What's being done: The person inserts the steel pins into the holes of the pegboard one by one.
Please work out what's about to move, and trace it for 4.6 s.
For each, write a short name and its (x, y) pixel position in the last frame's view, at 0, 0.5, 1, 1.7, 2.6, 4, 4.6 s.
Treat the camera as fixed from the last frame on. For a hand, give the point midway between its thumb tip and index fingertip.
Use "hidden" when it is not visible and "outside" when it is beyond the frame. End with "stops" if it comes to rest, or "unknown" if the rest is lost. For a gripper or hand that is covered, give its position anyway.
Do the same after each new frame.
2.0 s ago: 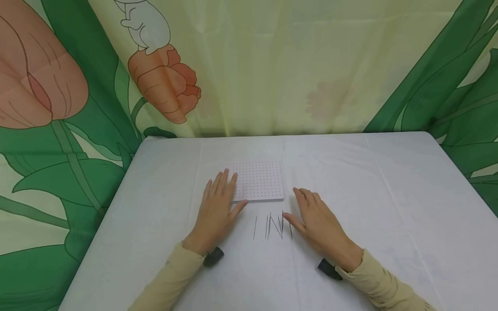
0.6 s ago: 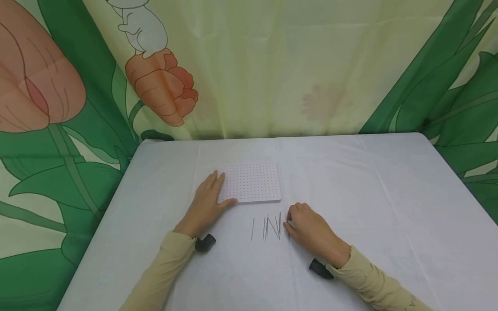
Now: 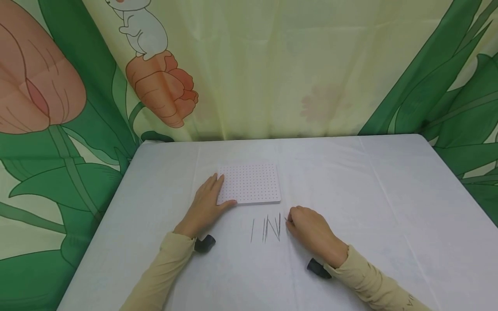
steel pin: (287, 220) (286, 220) (286, 219) (283, 209) (282, 195) (275, 184) (272, 185)
right hand: (294, 225) (294, 226) (293, 223) (289, 212) (285, 196) (278, 185) (275, 186)

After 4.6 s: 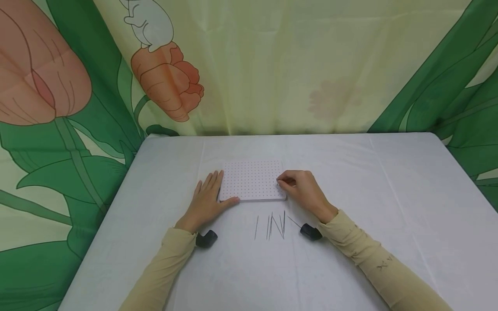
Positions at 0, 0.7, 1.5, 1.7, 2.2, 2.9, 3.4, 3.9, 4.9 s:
steel pin: (296, 223) (296, 223) (296, 223) (296, 223) (295, 221) (294, 220) (294, 218) (292, 218) (288, 207)
right hand: (280, 184) (285, 185) (294, 205) (295, 208) (296, 220) (298, 222) (297, 219) (301, 222) (295, 209)

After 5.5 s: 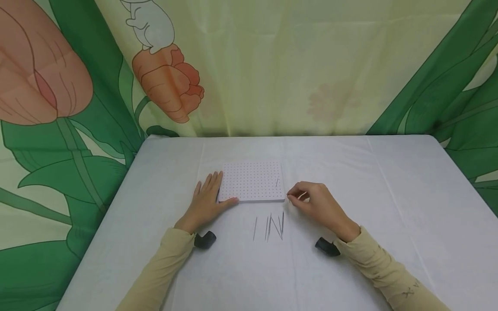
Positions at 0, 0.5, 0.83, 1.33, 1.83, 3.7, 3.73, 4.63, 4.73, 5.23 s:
steel pin: (288, 198) (287, 187) (284, 184) stops
right hand: (292, 199) (292, 187) (289, 184) (286, 184) (284, 183) (286, 221) (286, 222) (288, 223) stops

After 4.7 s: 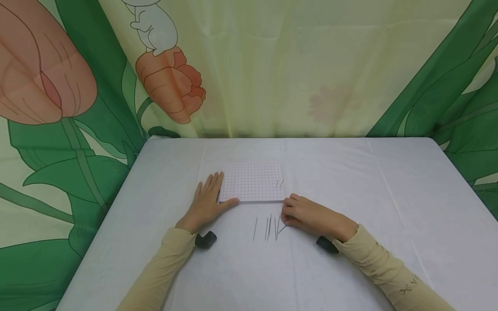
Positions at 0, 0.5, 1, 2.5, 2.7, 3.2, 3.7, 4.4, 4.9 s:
steel pin: (281, 221) (282, 225) (280, 217) (282, 192) (281, 190) (278, 188) stops
right hand: (289, 224) (291, 225) (287, 222) (287, 195) (285, 194) (283, 192) (281, 191) (280, 190) (283, 194)

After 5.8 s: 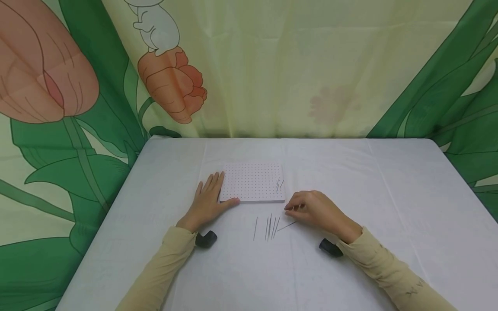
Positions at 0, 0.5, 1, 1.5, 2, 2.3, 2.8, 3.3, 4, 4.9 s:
steel pin: (286, 226) (286, 227) (285, 228) (284, 228) (285, 225) (284, 225) (285, 211) (287, 198) (283, 189) (281, 187)
right hand: (289, 215) (289, 224) (288, 229) (291, 228) (289, 227) (290, 226) (290, 214) (292, 198) (287, 191) (284, 190)

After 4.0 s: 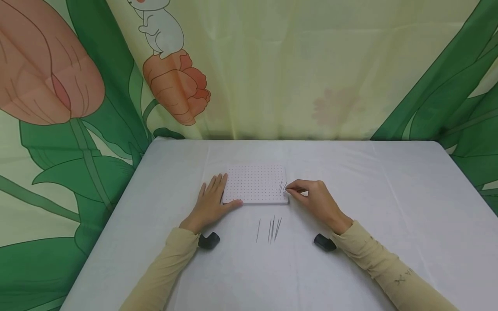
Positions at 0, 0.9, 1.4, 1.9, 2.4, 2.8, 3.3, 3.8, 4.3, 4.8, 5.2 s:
steel pin: (278, 228) (278, 228) (278, 228) (278, 228) (275, 232) (275, 232) (272, 226) (273, 222) (281, 207) (284, 196) (284, 193)
right hand: (290, 193) (287, 192) (287, 198) (277, 220) (277, 232) (279, 231) (277, 228) (278, 227) (285, 211) (287, 198) (287, 195)

